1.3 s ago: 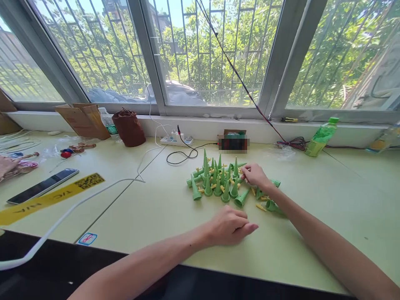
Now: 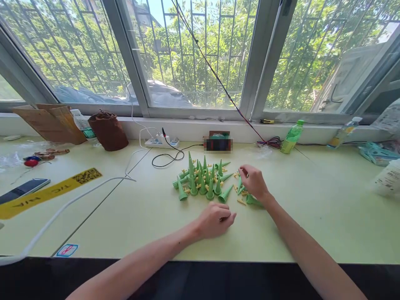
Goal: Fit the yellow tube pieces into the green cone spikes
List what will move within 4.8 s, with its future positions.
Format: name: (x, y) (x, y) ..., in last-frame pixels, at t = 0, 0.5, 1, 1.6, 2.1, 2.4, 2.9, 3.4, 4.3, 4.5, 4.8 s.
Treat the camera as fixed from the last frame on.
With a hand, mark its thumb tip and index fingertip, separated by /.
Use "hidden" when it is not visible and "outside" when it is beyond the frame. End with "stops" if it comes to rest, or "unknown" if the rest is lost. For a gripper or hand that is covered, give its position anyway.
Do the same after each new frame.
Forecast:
green cone spike: (226, 177) (225, 179) (224, 180) (226, 174) (218, 179) (216, 178) (217, 180) (223, 187) stops
green cone spike: (243, 175) (243, 175) (243, 175) (243, 175) (243, 175) (243, 175) (243, 175) (244, 176) (232, 186) (232, 185) (235, 176)
left hand: (235, 215)/(220, 224) (234, 219)/(239, 217) (235, 216)/(220, 222) (221, 196)/(224, 197) (214, 185)/(216, 191) (218, 187)/(218, 189) (221, 192)/(218, 191) (226, 201)/(223, 196) (225, 197)/(221, 196) stops
right hand: (240, 170)/(238, 171) (226, 183)/(217, 176) (226, 184)/(220, 181) (228, 180)/(228, 170) (218, 198)/(219, 190) (219, 196)/(221, 186) (237, 173)/(236, 166) (240, 176)/(240, 173) (235, 175)/(234, 178) (236, 172)/(236, 176) (240, 168)/(241, 172)

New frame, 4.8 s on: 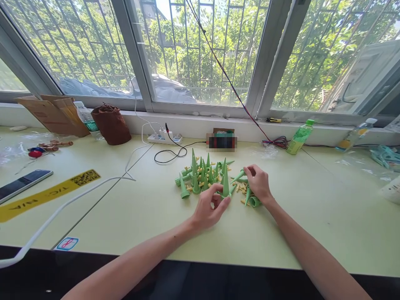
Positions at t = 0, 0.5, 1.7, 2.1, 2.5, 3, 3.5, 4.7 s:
left hand: (229, 198)/(225, 197) (230, 200)/(225, 197) (231, 201)/(226, 198) (230, 200)/(226, 197) (229, 200)/(225, 196) (230, 199)/(225, 196) (229, 198)/(225, 194) (225, 192)/(220, 188)
right hand: (244, 167)/(245, 172) (249, 165)/(253, 174) (241, 174)/(245, 178) (241, 176)/(239, 173) (240, 176)/(234, 172) (240, 183)/(237, 183) (238, 188)/(238, 190) (234, 186)/(229, 187)

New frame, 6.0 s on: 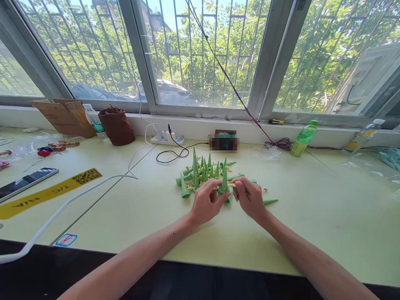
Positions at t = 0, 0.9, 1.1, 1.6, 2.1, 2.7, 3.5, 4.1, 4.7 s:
green cone spike: (224, 181) (226, 189) (226, 184) (222, 179) (226, 182) (231, 183) (229, 193) (230, 192) (228, 187)
left hand: (228, 194)/(225, 188) (230, 196)/(228, 188) (229, 194)/(225, 188) (227, 191)/(221, 190) (229, 194)/(225, 188) (221, 185)/(221, 183) (229, 190)/(224, 189) (232, 199)/(225, 183) (228, 195)/(230, 182)
right hand: (236, 182)/(232, 189) (236, 180)/(238, 196) (236, 182)/(238, 196) (233, 184)/(228, 181) (233, 183)/(236, 196) (239, 180)/(238, 191) (236, 182)/(237, 193) (236, 181)/(239, 194) (237, 181)/(240, 195)

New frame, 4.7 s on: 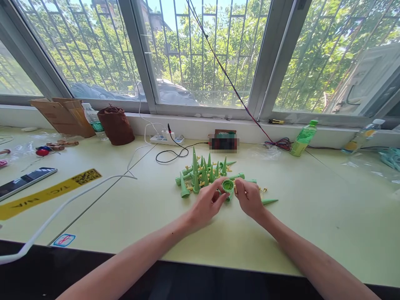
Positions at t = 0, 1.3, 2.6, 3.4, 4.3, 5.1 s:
left hand: (228, 195)/(230, 182) (229, 196)/(232, 184) (227, 193)/(226, 181) (227, 193)/(226, 181) (224, 186)/(219, 200) (229, 198)/(225, 182)
right hand: (237, 181)/(240, 195) (238, 182)/(241, 196) (235, 182)/(238, 193) (236, 181)/(239, 194) (243, 182)/(237, 186) (237, 184)/(232, 187)

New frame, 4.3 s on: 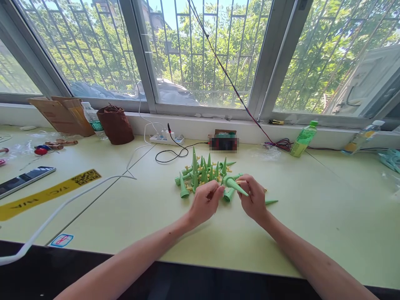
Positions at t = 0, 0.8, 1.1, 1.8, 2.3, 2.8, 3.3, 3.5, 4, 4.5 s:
green cone spike: (234, 185) (228, 191) (228, 191) (229, 194) (229, 193) (233, 186) (228, 190) (227, 190) (228, 191) (225, 188)
left hand: (224, 186)/(219, 200) (229, 199)/(225, 183) (229, 197)/(227, 180) (232, 202)/(228, 173) (232, 206)/(229, 174) (223, 186)/(228, 209) (220, 181)/(238, 217) (219, 181)/(240, 213) (227, 193)/(228, 191) (230, 200)/(226, 179)
right hand: (243, 182)/(237, 186) (237, 184)/(232, 187) (236, 186)/(231, 189) (237, 184)/(235, 192) (239, 183)/(240, 196) (244, 182)/(240, 190) (238, 185)/(236, 192) (239, 185)/(237, 194) (237, 185)/(243, 198) (236, 183)/(242, 197)

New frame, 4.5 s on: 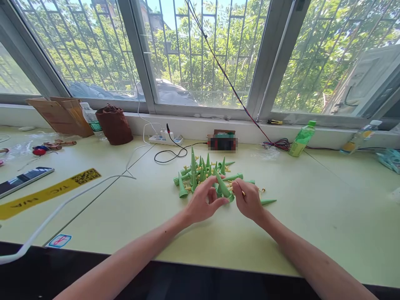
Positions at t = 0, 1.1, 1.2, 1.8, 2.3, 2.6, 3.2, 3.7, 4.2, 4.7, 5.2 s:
green cone spike: (224, 187) (228, 189) (227, 190) (229, 194) (226, 189) (233, 188) (227, 190) (226, 186) (226, 186) (225, 190) (235, 186)
left hand: (228, 200)/(225, 179) (227, 192)/(228, 195) (227, 193)/(227, 195) (232, 204)/(225, 190) (227, 197)/(228, 181) (223, 188)/(226, 205) (225, 190)/(231, 198) (231, 202)/(233, 182) (230, 203)/(232, 182) (228, 200)/(232, 186) (225, 188)/(224, 188)
right hand: (235, 183)/(240, 197) (235, 183)/(233, 191) (235, 183)/(233, 190) (236, 182)/(236, 193) (238, 183)/(238, 196) (243, 183)/(238, 189) (237, 185)/(234, 193) (238, 182)/(241, 197) (236, 182)/(239, 196) (233, 182)/(235, 195) (243, 180)/(240, 190)

